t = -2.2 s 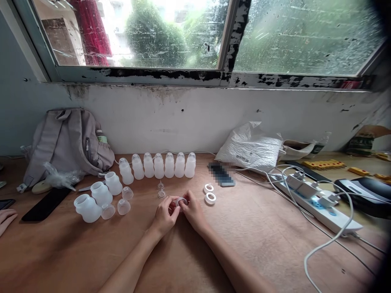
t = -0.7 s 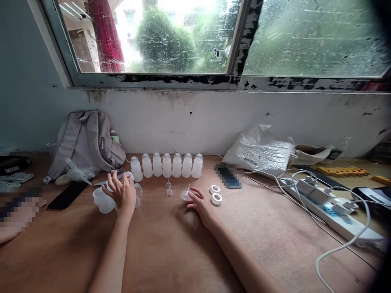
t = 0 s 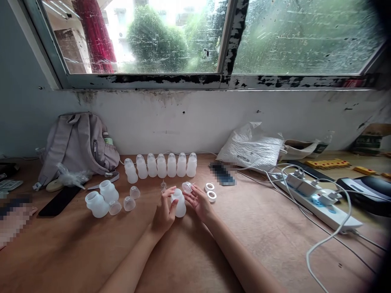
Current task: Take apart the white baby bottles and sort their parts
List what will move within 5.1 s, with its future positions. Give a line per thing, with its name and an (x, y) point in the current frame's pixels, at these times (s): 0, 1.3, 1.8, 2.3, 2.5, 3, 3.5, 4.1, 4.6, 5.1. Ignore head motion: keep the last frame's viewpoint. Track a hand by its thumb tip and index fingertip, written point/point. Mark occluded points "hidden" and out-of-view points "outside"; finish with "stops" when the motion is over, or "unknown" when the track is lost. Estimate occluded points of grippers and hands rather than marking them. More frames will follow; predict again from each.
white baby bottle: (179, 204) (174, 214) (176, 216) (173, 223) (173, 225) (174, 223) (176, 223) (175, 220) (178, 223) (180, 218)
white collar with nipple: (187, 188) (181, 194) (183, 196) (184, 201) (185, 202) (185, 201) (187, 202) (185, 200) stops
left hand: (176, 201)/(174, 192) (171, 192)/(187, 208) (171, 192)/(189, 209) (177, 213)/(189, 217) (174, 212)/(188, 219) (178, 213)/(190, 217) (182, 215)/(190, 217) (182, 212)/(189, 216) (190, 217)/(189, 214) (189, 219)/(187, 210)
right hand: (192, 187)/(191, 186) (188, 194)/(181, 186) (186, 195)/(186, 193) (189, 202)/(180, 193) (193, 206)/(180, 192) (189, 194)/(183, 192) (190, 191)/(187, 195) (190, 193)/(187, 195) (183, 200)/(181, 195) (183, 199)/(179, 194)

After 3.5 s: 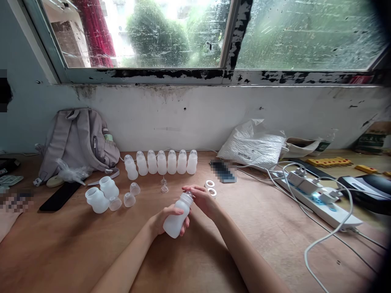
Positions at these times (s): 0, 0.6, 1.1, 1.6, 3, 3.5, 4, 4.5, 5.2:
white baby bottle: (176, 219) (175, 216) (178, 219) (180, 214) (184, 196) (184, 194) (184, 196) (183, 200) (182, 209)
white collar with nipple: (187, 199) (185, 197) (185, 196) (185, 196) (184, 188) (174, 184) (171, 192) (170, 197) (166, 203)
clear bottle cap: (134, 188) (134, 188) (134, 188) (134, 188) hidden (161, 184) (163, 187) (163, 196) (162, 203)
left hand: (182, 211)/(191, 213) (182, 208)/(190, 212) (190, 213)/(189, 210) (189, 215)/(187, 206) (140, 188)/(136, 180) (165, 186)/(159, 179) (163, 188)/(162, 180) (160, 188)/(164, 188) (158, 192)/(159, 191)
right hand: (191, 188)/(187, 191) (190, 189)/(187, 191) (184, 197)/(181, 192) (183, 195)/(179, 191) (177, 201)/(184, 181) (182, 195)/(183, 189) (181, 198)/(184, 192) (185, 195)/(185, 201) (184, 193)/(181, 201)

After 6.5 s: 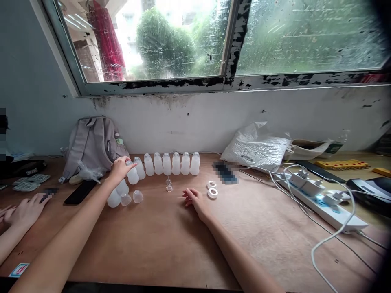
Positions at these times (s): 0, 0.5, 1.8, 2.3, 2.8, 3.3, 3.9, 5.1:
white screw ring: (213, 193) (213, 193) (204, 190) (189, 186) (181, 199) (181, 199) (183, 195) (183, 194)
clear silicone nipple: (169, 188) (169, 188) (180, 193) (181, 200) (181, 200) (181, 201) (183, 195) (183, 194)
left hand: (136, 163)/(131, 162) (135, 163)/(128, 160) (180, 193)/(179, 191) (179, 194)/(180, 192) (174, 191)/(178, 190) (175, 192)/(179, 191) (182, 193)/(182, 193) (181, 198)/(182, 192)
right hand: (187, 189)/(184, 193) (186, 189)/(184, 192) (205, 192)/(203, 186) (192, 191)/(192, 183) (185, 204)/(180, 194) (183, 198)/(182, 197) (187, 188)/(185, 190) (182, 196)/(185, 193)

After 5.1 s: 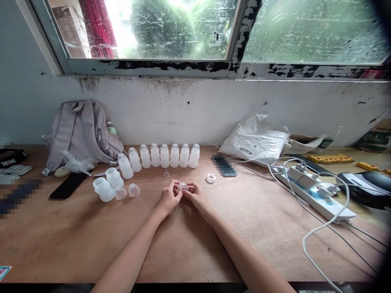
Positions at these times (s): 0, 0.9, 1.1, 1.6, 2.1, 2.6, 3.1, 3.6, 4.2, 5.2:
white baby bottle: (115, 179) (115, 179) (115, 179) (115, 179) (115, 179) (115, 179) (113, 174) (119, 165) (178, 188) (174, 199)
clear silicone nipple: (183, 187) (187, 189) (188, 188) (180, 187) (181, 184) (179, 189) (182, 184) (183, 183) (189, 180) (188, 183)
left hand: (181, 192)/(181, 186) (186, 194)/(186, 190) (186, 195)/(187, 190) (179, 187)/(180, 186) (180, 193)/(178, 187) (184, 192)/(183, 187) (129, 173)/(125, 163) (129, 163)/(122, 158) (184, 190)/(179, 180) (182, 199)/(181, 191)
right hand: (182, 190)/(185, 186) (188, 190)/(189, 190) (188, 190)/(189, 189) (183, 187)/(187, 189) (185, 186)/(185, 183) (184, 187)/(184, 188) (188, 184)/(187, 183) (188, 184)/(185, 182) (192, 182)/(190, 176) (191, 186)/(188, 183)

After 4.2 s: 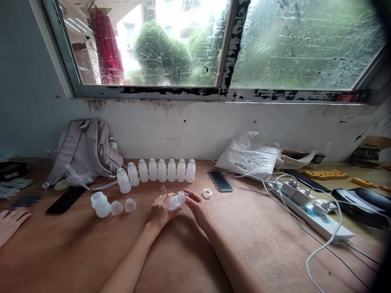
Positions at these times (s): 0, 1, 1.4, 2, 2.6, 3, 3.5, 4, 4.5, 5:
white baby bottle: (174, 203) (170, 214) (168, 217) (168, 218) (174, 222) (177, 220) (179, 212) (183, 204) (184, 204) (188, 202)
clear bottle cap: (130, 205) (130, 205) (130, 205) (130, 205) (130, 205) (130, 205) (130, 205) (130, 205) (157, 194) (162, 193)
white screw ring: (181, 197) (179, 200) (179, 203) (181, 207) (182, 203) (183, 200) (184, 199) (180, 188) (172, 194) (176, 197)
clear silicone nipple: (185, 195) (183, 198) (183, 199) (186, 205) (185, 198) (186, 196) (186, 195) (179, 183) (167, 192) (171, 196)
left hand: (179, 206)/(175, 195) (177, 215)/(177, 206) (175, 207)/(178, 209) (177, 207)/(179, 210) (178, 202)/(185, 214) (177, 202)/(185, 214) (186, 217)/(184, 204) (160, 201)/(163, 188) (155, 193)/(153, 187) (161, 196)/(160, 191)
right hand: (187, 197)/(185, 191) (185, 201)/(182, 198) (185, 199)/(185, 201) (187, 196)/(189, 203) (185, 198)/(181, 194) (184, 200)/(179, 196) (182, 200)/(180, 195) (186, 193)/(182, 194) (186, 199)/(183, 195) (191, 196)/(189, 196)

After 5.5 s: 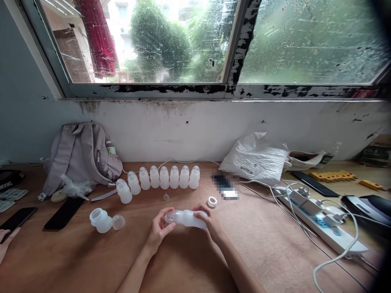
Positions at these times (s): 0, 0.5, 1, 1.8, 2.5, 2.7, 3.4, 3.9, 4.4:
white baby bottle: (195, 219) (194, 224) (190, 222) (113, 204) stops
clear bottle cap: (171, 217) (172, 221) (170, 216) (109, 192) stops
white screw ring: (178, 216) (180, 222) (177, 218) (110, 195) stops
white screw ring: (211, 201) (211, 201) (211, 201) (211, 201) (211, 201) (211, 201) (186, 208) (181, 211) (180, 215)
clear silicone nipple: (166, 197) (166, 197) (166, 197) (166, 197) (166, 197) (166, 197) (174, 205) (179, 211) (179, 214)
left hand: (175, 223)/(173, 209) (177, 224)/(177, 216) (174, 218)/(173, 210) (114, 194)/(110, 188) (140, 199)/(141, 191) (164, 201)/(160, 190) (183, 216)/(184, 211) (180, 213)/(182, 208) (177, 207)/(179, 209)
right hand: (195, 213)/(195, 213) (196, 213)/(197, 219) (194, 213)/(191, 217) (182, 219)/(180, 217) (184, 218)/(181, 217) (197, 210)/(195, 205) (188, 213)/(188, 203) (185, 218)/(181, 206) (182, 218)/(181, 213)

